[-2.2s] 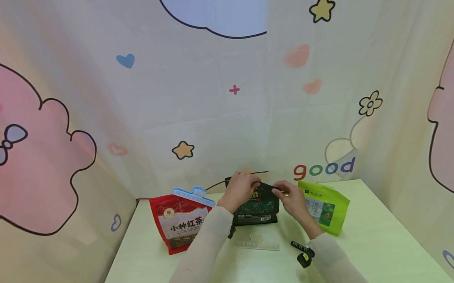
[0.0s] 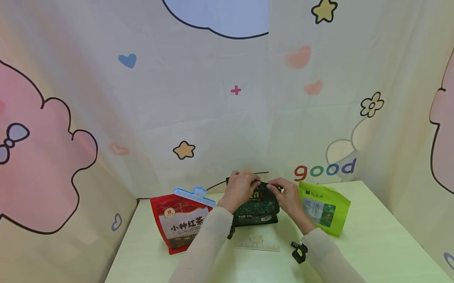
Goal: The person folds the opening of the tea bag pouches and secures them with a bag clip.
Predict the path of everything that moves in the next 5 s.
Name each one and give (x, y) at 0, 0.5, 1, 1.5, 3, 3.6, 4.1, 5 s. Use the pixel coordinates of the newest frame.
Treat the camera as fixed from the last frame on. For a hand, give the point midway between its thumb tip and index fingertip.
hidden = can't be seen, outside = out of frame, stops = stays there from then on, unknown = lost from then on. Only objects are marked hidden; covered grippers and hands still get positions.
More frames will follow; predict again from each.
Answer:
left hand: (261, 179) (260, 179) (259, 178) (257, 177) stops
right hand: (267, 182) (271, 183) (272, 185) (270, 183) (261, 181) (258, 180) stops

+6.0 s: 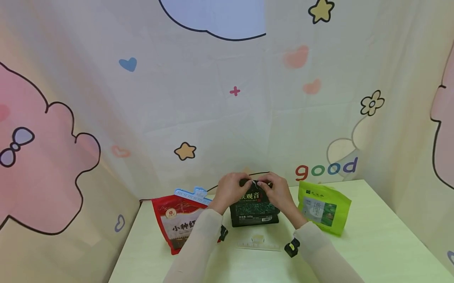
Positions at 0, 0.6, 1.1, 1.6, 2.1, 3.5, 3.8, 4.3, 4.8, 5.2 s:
right hand: (258, 180) (258, 180) (262, 183) (263, 182) (270, 179) (257, 223) (256, 226) (256, 230) (254, 232) (253, 236)

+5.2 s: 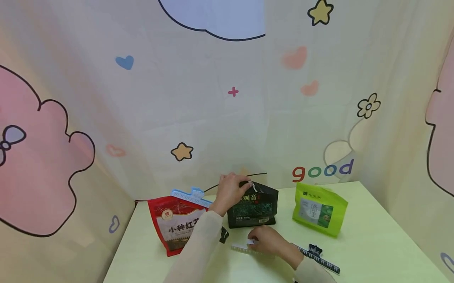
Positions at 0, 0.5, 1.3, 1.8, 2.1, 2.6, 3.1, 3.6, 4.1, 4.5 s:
white bag clip: (251, 248) (253, 242) (262, 231) (265, 223) (267, 217) (271, 208) (276, 194) (282, 191) stops
right hand: (250, 238) (252, 233) (261, 223) (265, 215) (268, 211) (273, 203) (280, 192) (284, 187) (281, 186) (280, 185)

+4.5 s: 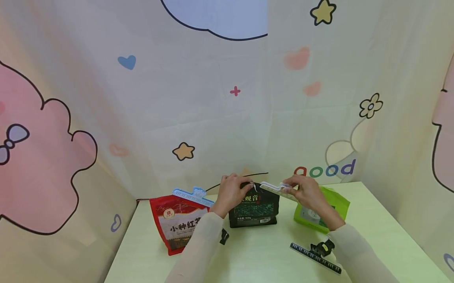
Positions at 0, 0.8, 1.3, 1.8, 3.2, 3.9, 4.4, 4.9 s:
white bag clip: (280, 190) (280, 190) (273, 191) (273, 190) (267, 187) (266, 185) stops
left hand: (254, 181) (255, 181) (254, 180) (247, 181) (247, 181) (245, 182) (245, 183) (244, 178)
right hand: (281, 185) (280, 186) (275, 185) (274, 184) (268, 181) (267, 180) stops

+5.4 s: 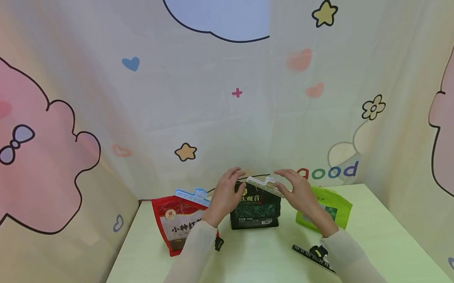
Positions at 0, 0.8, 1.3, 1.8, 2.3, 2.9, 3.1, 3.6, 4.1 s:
left hand: (248, 176) (262, 179) (279, 187) (291, 196) (297, 202) (306, 197) (309, 193) (322, 196) (327, 197)
right hand: (274, 176) (293, 185) (309, 193) (323, 197) (339, 197) (340, 194) (339, 196) (337, 203) (338, 203)

